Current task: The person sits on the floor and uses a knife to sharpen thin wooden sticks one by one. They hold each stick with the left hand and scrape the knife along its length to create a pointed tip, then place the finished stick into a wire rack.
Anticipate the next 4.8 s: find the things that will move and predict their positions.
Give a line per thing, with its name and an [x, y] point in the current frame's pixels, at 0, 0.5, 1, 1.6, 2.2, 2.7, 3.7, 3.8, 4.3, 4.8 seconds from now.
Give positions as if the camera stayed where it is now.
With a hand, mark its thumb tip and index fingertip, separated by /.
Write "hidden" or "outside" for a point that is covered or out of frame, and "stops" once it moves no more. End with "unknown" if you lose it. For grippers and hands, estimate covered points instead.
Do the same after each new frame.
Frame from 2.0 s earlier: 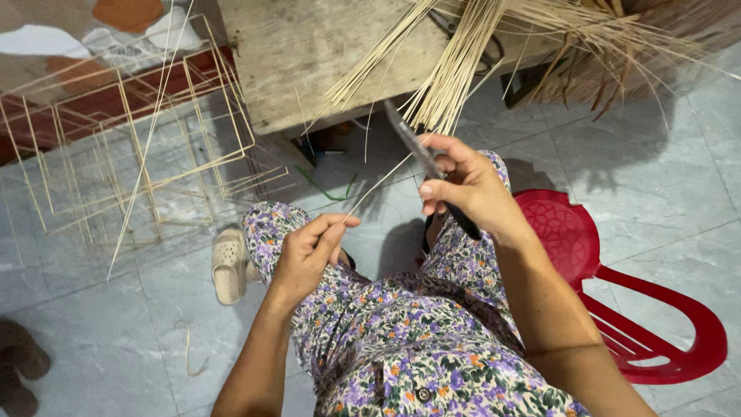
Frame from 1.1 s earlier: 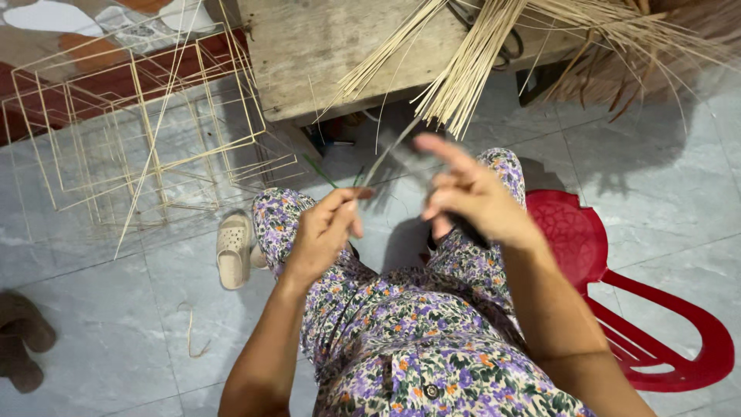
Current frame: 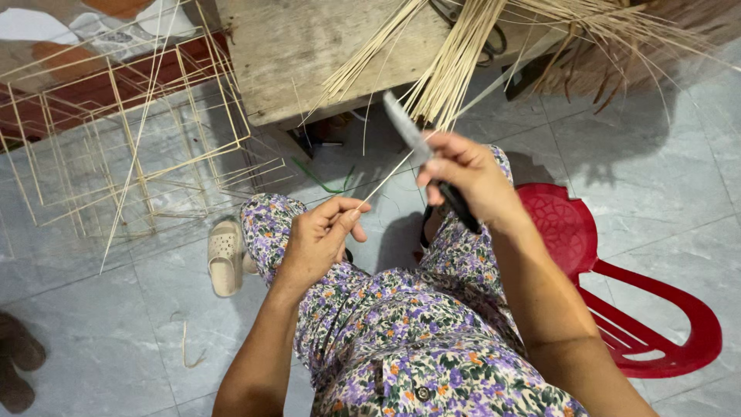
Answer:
black-handled knife: [432, 163] [494, 144] [418, 168] [437, 143] [394, 178] [391, 184] [414, 147] [407, 149] [406, 154] [381, 176]
thin wooden stick: [428, 139] [431, 133] [449, 107] [440, 111] [445, 103] [439, 102] [435, 97] [436, 86] [423, 90] [422, 102]
left hand: [355, 213]/[367, 208] [352, 209]/[363, 205] [350, 194]/[358, 188] [350, 194]/[359, 186] [347, 190]/[355, 186] [356, 186]/[363, 185] [335, 184]/[344, 178] [331, 182]/[339, 176] [338, 184]/[347, 177] [345, 179]/[350, 183]
right hand: [430, 164]/[420, 142] [485, 121]/[485, 79] [417, 172]/[404, 140] [435, 138]/[424, 109] [392, 178]/[376, 155] [386, 185]/[370, 158] [408, 145]/[395, 115] [405, 151]/[390, 118] [399, 150]/[387, 120] [378, 181]/[361, 153]

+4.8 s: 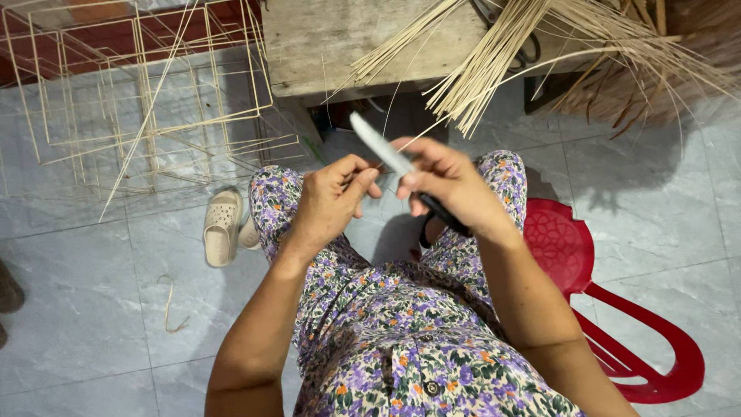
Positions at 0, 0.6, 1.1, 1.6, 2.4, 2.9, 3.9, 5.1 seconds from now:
black-handled knife: [410, 174] [405, 181] [431, 157] [402, 173] [394, 177] [394, 178] [403, 170] [431, 151]
thin wooden stick: [463, 107] [458, 115] [455, 114] [446, 113] [431, 108] [435, 116] [414, 123] [413, 140]
left hand: [374, 171]/[377, 176] [373, 175]/[379, 177] [364, 179]/[370, 179] [363, 178]/[369, 178] [363, 173]/[363, 174] [352, 174]/[352, 178] [351, 196]/[353, 202] [332, 202]/[342, 201]
right hand: [407, 178]/[393, 148] [403, 184]/[389, 157] [428, 152]/[420, 124] [399, 175]/[386, 150] [390, 177]/[375, 149] [391, 179]/[375, 153] [399, 171]/[387, 151] [427, 146]/[419, 132]

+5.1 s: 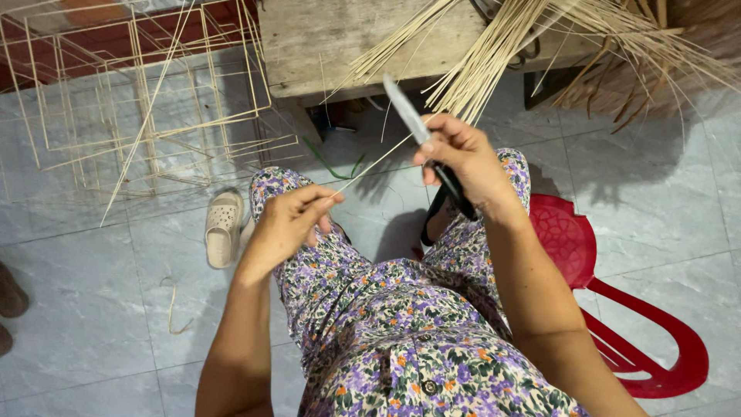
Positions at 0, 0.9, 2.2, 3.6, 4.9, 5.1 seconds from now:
black-handled knife: [430, 147] [408, 161] [429, 151] [414, 154] [430, 159] [434, 158]
thin wooden stick: [411, 137] [381, 156] [419, 128] [107, 102] [141, 67] [141, 67]
left hand: [330, 200]/[341, 199] [361, 186]/[371, 179] [349, 180]/[357, 177] [154, 83]/[153, 80] [394, 90]/[382, 73] [389, 89]/[382, 92]
right hand: [425, 142]/[417, 128] [403, 158]/[393, 138] [424, 140]/[418, 122] [409, 141]/[403, 126] [426, 148]/[420, 133] [430, 147]/[426, 131]

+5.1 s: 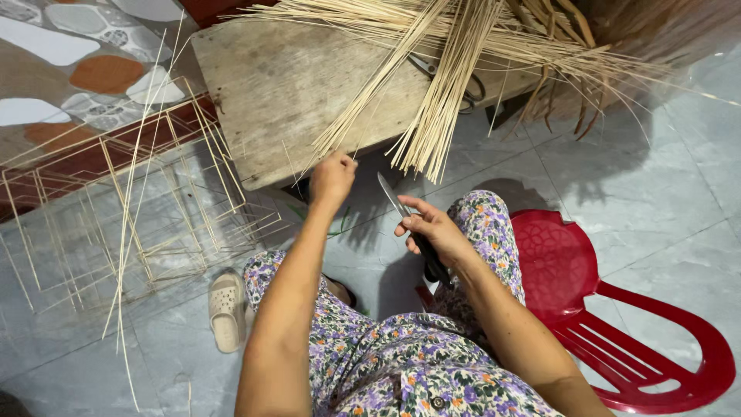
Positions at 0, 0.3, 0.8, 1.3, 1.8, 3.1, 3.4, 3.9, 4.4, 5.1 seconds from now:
black-handled knife: [412, 226] [409, 230] [380, 235] [379, 228] [367, 259] [444, 196] [463, 187] [423, 223] [386, 242] [443, 212]
thin wooden stick: [399, 76] [376, 113] [368, 188] [360, 213] [351, 239] [386, 215] [386, 218] [321, 208] [374, 208] [400, 212]
left hand: [356, 164]/[350, 167] [328, 201]/[329, 202] [303, 338]/[311, 332] [279, 382]/[285, 377] [319, 293]/[316, 265] [288, 311]/[298, 299] [277, 318]/[285, 304] [295, 274]/[302, 261] [332, 269]/[341, 257] [304, 307]/[313, 291]
right hand: [406, 219]/[399, 200] [402, 221]/[393, 204] [369, 227]/[358, 206] [367, 217]/[354, 201] [359, 258]/[340, 237] [439, 190]/[429, 170] [460, 177]/[451, 156] [412, 211]/[401, 174] [377, 242]/[360, 218] [437, 212]/[426, 182]

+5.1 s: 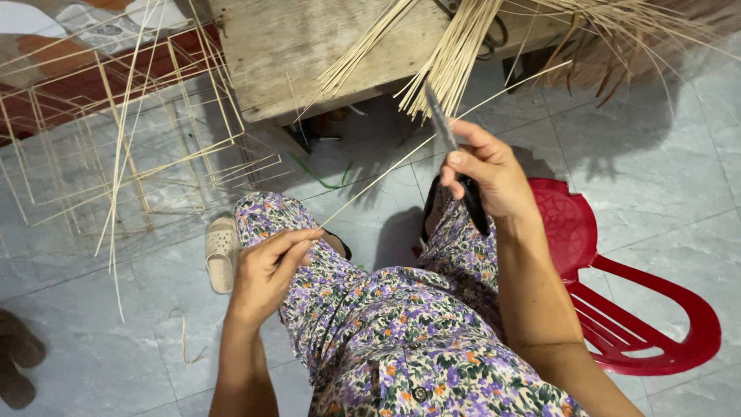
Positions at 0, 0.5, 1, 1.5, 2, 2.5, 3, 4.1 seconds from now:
black-handled knife: [456, 158] [536, 154] [404, 224] [457, 189] [534, 159] [484, 200] [414, 213] [435, 203]
thin wooden stick: [411, 154] [411, 175] [411, 197] [461, 161] [441, 184] [414, 128] [452, 147] [462, 149]
left hand: [307, 244]/[316, 231] [264, 274]/[273, 261] [362, 222]/[370, 214] [339, 235]/[348, 228] [293, 266]/[301, 256] [332, 216]/[341, 202] [356, 218]/[363, 211] [360, 219]/[367, 209]
right hand: [450, 157]/[441, 126] [539, 130]/[542, 95] [399, 231]/[376, 191] [454, 194]/[440, 167] [531, 159]/[528, 128] [480, 180]/[477, 142] [407, 211]/[391, 182] [428, 201]/[414, 165]

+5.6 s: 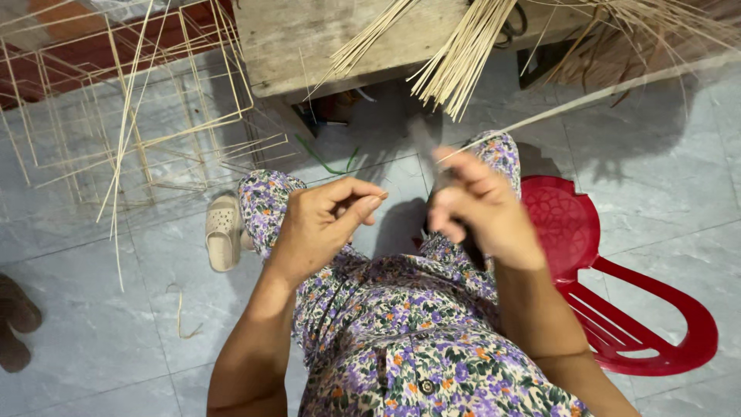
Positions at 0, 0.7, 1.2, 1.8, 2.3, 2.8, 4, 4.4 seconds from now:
black-handled knife: [447, 195] [505, 157] [420, 203] [436, 189] [409, 207] [477, 161] [441, 169] [415, 185]
thin wooden stick: [486, 138] [486, 135] [470, 131] [454, 137] [447, 131] [449, 130] [410, 165] [404, 159]
left hand: [371, 204]/[377, 196] [366, 204]/[375, 195] [382, 195]/[382, 190] [367, 202]/[376, 185] [362, 205]/[365, 198] [345, 219]/[356, 215] [308, 269]/[318, 274] [331, 242]/[341, 220]
right hand: [442, 195]/[432, 155] [499, 152]/[496, 110] [413, 203]/[398, 167] [429, 190]/[416, 153] [400, 210]/[382, 179] [461, 159]/[453, 112] [434, 163]/[425, 146] [405, 184]/[393, 164]

